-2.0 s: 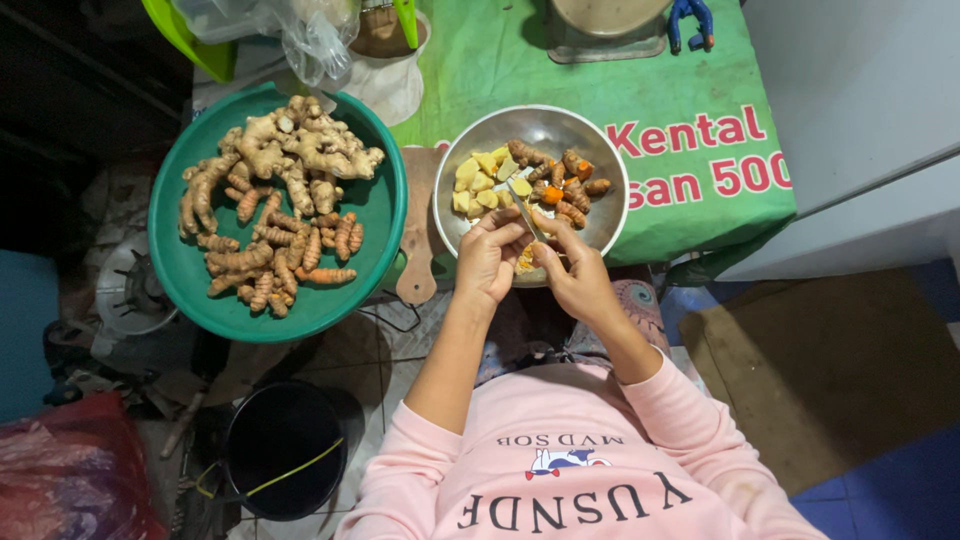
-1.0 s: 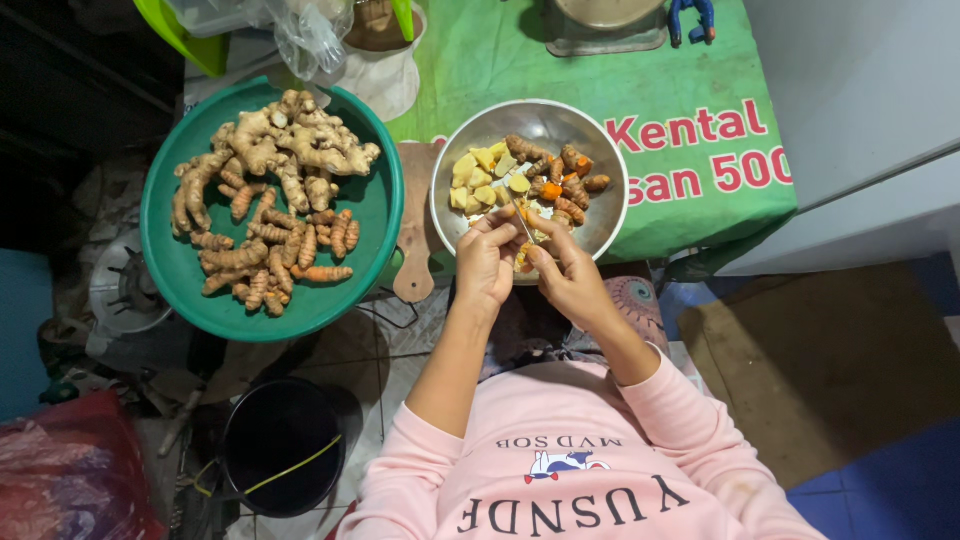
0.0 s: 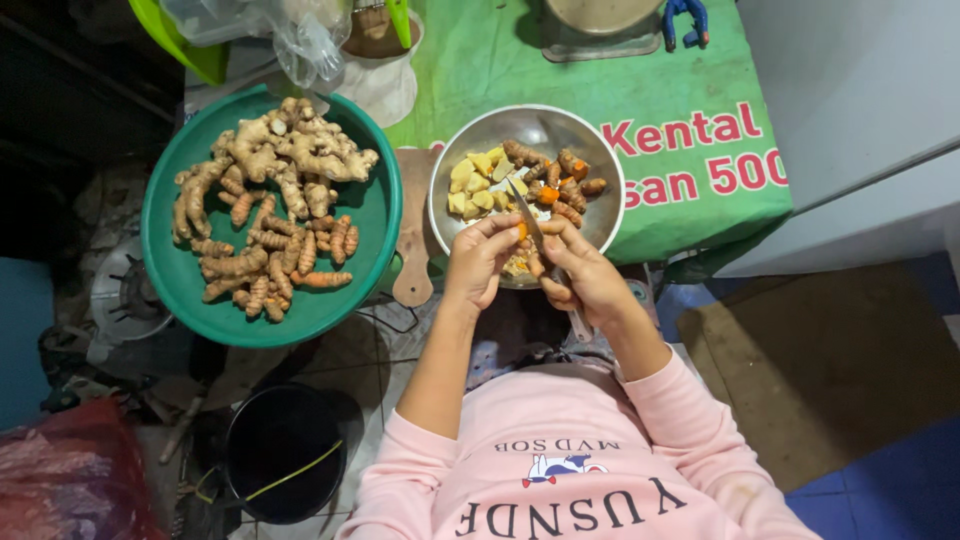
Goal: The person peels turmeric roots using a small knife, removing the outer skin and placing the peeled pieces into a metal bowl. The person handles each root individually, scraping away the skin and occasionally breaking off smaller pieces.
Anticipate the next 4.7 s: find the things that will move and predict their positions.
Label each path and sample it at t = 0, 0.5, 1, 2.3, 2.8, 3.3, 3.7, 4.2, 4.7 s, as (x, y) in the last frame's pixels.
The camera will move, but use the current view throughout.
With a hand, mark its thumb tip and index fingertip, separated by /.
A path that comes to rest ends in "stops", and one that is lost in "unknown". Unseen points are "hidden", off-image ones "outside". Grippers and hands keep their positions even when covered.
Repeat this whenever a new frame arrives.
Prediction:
small knife: (542, 247) (525, 232) (539, 241) (596, 230) (589, 226) (624, 260) (588, 268) (537, 280) (543, 287)
small peeled orange turmeric piece: (522, 229) (521, 224) (535, 228) hidden (465, 232) (467, 203) stops
brown turmeric root with orange cut end: (567, 213) (567, 213) (567, 213) (567, 213) (567, 213) (537, 221) (513, 227) (525, 233) (527, 235)
round metal bowl: (526, 193) (526, 193) (526, 193) (528, 197) (531, 218) stops
left hand: (515, 233)/(519, 222) (515, 228)/(516, 220) (526, 234)/(529, 224) (498, 240)/(496, 209) (497, 262)/(507, 239) (555, 279)/(555, 245) (534, 252)/(529, 220) (518, 270)/(514, 233) (515, 265)/(515, 238)
right hand: (551, 242)/(539, 232) (536, 257)/(533, 218) (548, 251)/(540, 227) (575, 235)/(578, 234) (588, 250)/(580, 253) (604, 238)/(595, 234) (611, 234)/(587, 234) (549, 304)/(549, 255) (554, 306)/(550, 265)

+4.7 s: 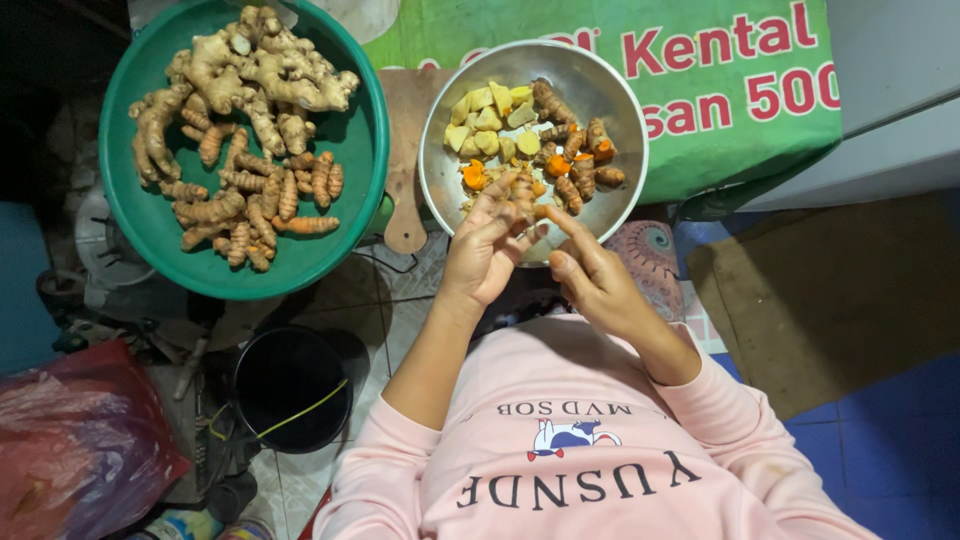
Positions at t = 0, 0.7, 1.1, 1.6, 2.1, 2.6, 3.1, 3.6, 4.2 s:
small knife: (542, 237) (547, 239) (543, 258) (570, 203) (631, 161) (628, 148) (479, 175) (470, 169) (465, 172)
brown turmeric root with orange cut end: (522, 198) (527, 210) (441, 191) (384, 198) (413, 182) (437, 168) (431, 151) (431, 135) (422, 141)
round metal bowl: (533, 152) (533, 152) (534, 157) (559, 109) (620, 69) stops
small wooden cutting board: (406, 150) (406, 150) (406, 150) (406, 150) (424, 144) (455, 135) (453, 124) stops
left hand: (510, 210)/(509, 178) (525, 223)/(516, 202) (453, 197)/(437, 187) (407, 199)/(396, 192) (446, 172)/(423, 164) (462, 167)/(454, 155) (450, 150)/(441, 134) stops
right hand: (554, 259)/(549, 211) (555, 250)/(564, 193) (539, 287)/(545, 247) (560, 229)/(583, 212) (608, 191)/(636, 176) (611, 190)/(635, 134) (488, 189)/(482, 134) (505, 209)/(481, 164) (493, 209)/(473, 160)

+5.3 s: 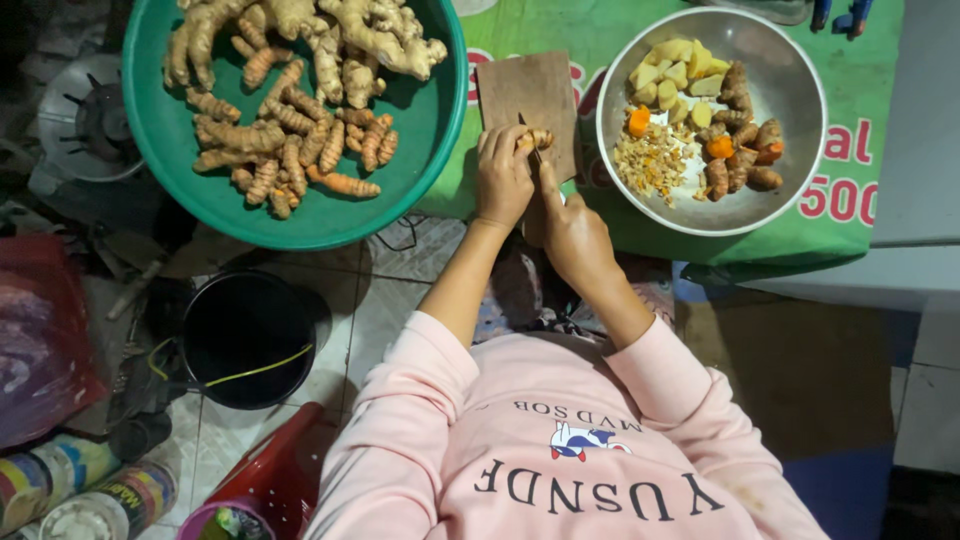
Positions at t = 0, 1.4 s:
small knife: (538, 162) (645, 195)
brown turmeric root with orange cut end: (535, 139) (560, 151)
left hand: (525, 144)/(525, 129) (573, 158)/(569, 142)
right hand: (557, 218)/(550, 163) (639, 237)/(657, 228)

